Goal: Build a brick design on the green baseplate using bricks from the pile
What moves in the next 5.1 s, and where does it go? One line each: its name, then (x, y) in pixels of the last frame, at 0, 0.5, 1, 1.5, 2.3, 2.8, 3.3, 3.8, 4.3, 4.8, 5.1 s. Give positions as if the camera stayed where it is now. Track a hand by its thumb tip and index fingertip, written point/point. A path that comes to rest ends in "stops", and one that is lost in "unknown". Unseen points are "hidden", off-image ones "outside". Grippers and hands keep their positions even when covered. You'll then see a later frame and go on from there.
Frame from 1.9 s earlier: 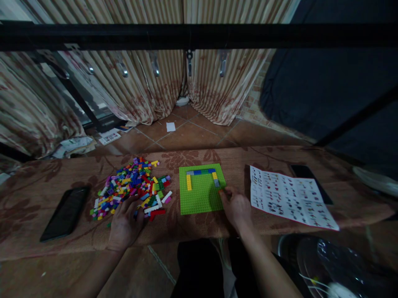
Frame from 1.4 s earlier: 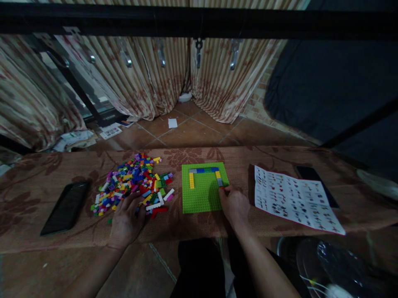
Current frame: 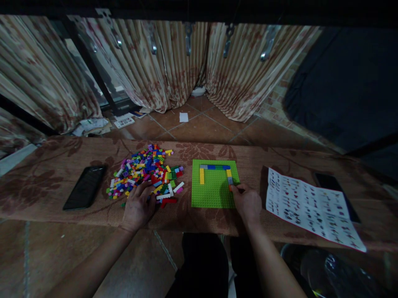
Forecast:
small red brick: (177, 171) (177, 171) (177, 171) (177, 171) (177, 171) (176, 178) (208, 193) (208, 193) (202, 189) stops
left hand: (154, 195)/(156, 190) (154, 195)/(157, 190) (153, 195)/(156, 190) (153, 197)/(156, 195) (152, 198)/(155, 195) (149, 198)/(154, 195) (151, 196)/(154, 194) (153, 196)/(155, 194) (153, 197)/(155, 195) (153, 199)/(155, 195) (193, 195)/(196, 196)
right hand: (233, 186)/(235, 191) (233, 185)/(234, 191) (240, 185)/(238, 190) (183, 201)/(180, 201) (178, 185)/(175, 185) (177, 179)/(175, 178) (208, 195)/(208, 194) (210, 196)/(211, 193) (200, 191)/(206, 194) (203, 191)/(206, 193) (208, 191)/(207, 189)

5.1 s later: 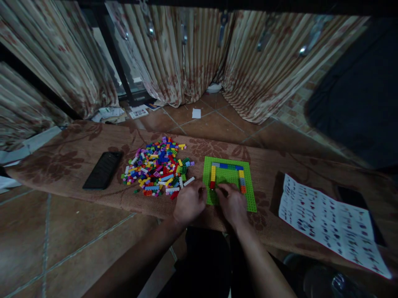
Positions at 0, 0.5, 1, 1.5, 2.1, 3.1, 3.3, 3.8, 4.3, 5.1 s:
dark green brick: hidden hidden hidden hidden hidden (183, 179) (183, 179) (175, 181) (201, 186) (222, 188)
left hand: (204, 190)/(206, 192) (209, 183)/(210, 188) (210, 183)/(209, 186) (209, 183)/(210, 185) (210, 184)/(209, 187) (178, 209)/(182, 210) (168, 206)/(173, 206) (168, 203)/(172, 200) (170, 203)/(175, 200) (203, 194)/(206, 191)
right hand: (218, 188)/(217, 186) (217, 188)/(215, 185) (216, 187)/(214, 185) (217, 185)/(214, 186) (218, 185)/(214, 186) (201, 192)/(198, 192) (187, 188)/(182, 186) (175, 183)/(171, 180) (203, 188)/(200, 183) (227, 191)/(222, 185)

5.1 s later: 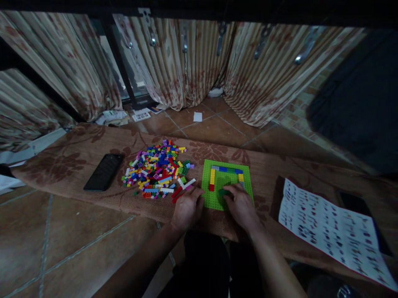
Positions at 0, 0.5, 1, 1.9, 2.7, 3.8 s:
left hand: (202, 198)/(205, 195) (204, 197)/(208, 192) (210, 200)/(215, 189) (211, 200)/(215, 195) (212, 198)/(216, 191) (211, 198)/(214, 194)

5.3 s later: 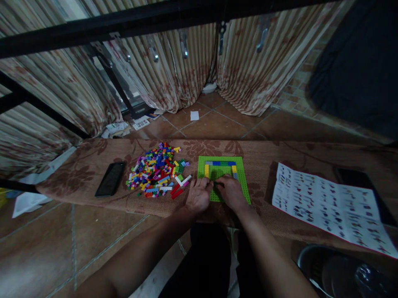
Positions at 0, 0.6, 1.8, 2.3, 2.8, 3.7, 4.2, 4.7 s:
left hand: (210, 189)/(213, 185) (210, 188)/(212, 188) (187, 191)/(190, 184) stops
right hand: (218, 185)/(214, 185) (219, 186)/(215, 183) (230, 168)/(233, 169) (233, 166)/(238, 172) (232, 167)/(239, 172) (232, 168)/(237, 172) (232, 168)/(237, 173) (237, 166)/(241, 172)

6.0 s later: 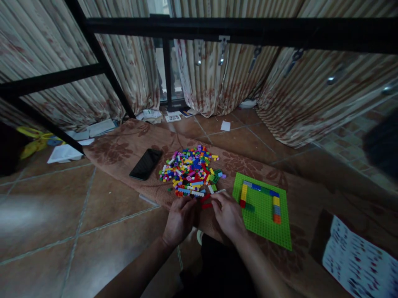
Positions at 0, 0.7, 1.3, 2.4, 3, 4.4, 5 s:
small lime green brick: (215, 188) (215, 179) (230, 204) (264, 212) (259, 207) stops
left hand: (193, 208)/(198, 202) (182, 193)/(191, 189) (186, 193)/(191, 189) (258, 186)/(266, 185) (251, 202)/(256, 201) (251, 206)/(252, 210) (252, 208)/(254, 207)
right hand: (215, 201)/(209, 198) (212, 181)/(215, 175) (228, 206)/(231, 205) (271, 218)/(265, 212) (265, 215)/(260, 207) (261, 212)/(256, 214) (262, 214)/(259, 209)

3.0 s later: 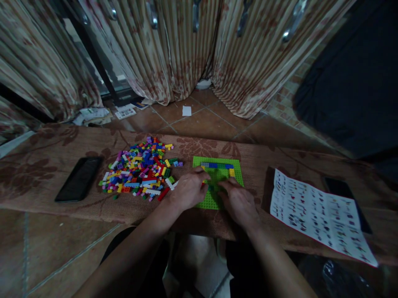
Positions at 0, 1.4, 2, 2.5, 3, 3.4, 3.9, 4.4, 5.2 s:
green brick: hidden hidden hidden (162, 177) (162, 177) (162, 177) (163, 177) (186, 182) (232, 190)
left hand: (205, 185)/(210, 182) (208, 189)/(211, 191) (209, 190)/(212, 188) (191, 159)/(194, 159) (244, 194)/(249, 189) (230, 191)/(237, 188) (224, 187)/(229, 186) (190, 156)/(196, 154) (231, 196)/(234, 189)
right hand: (221, 192)/(217, 186) (218, 190)/(215, 194) (219, 192)/(217, 188) (246, 172)/(244, 169) unknown

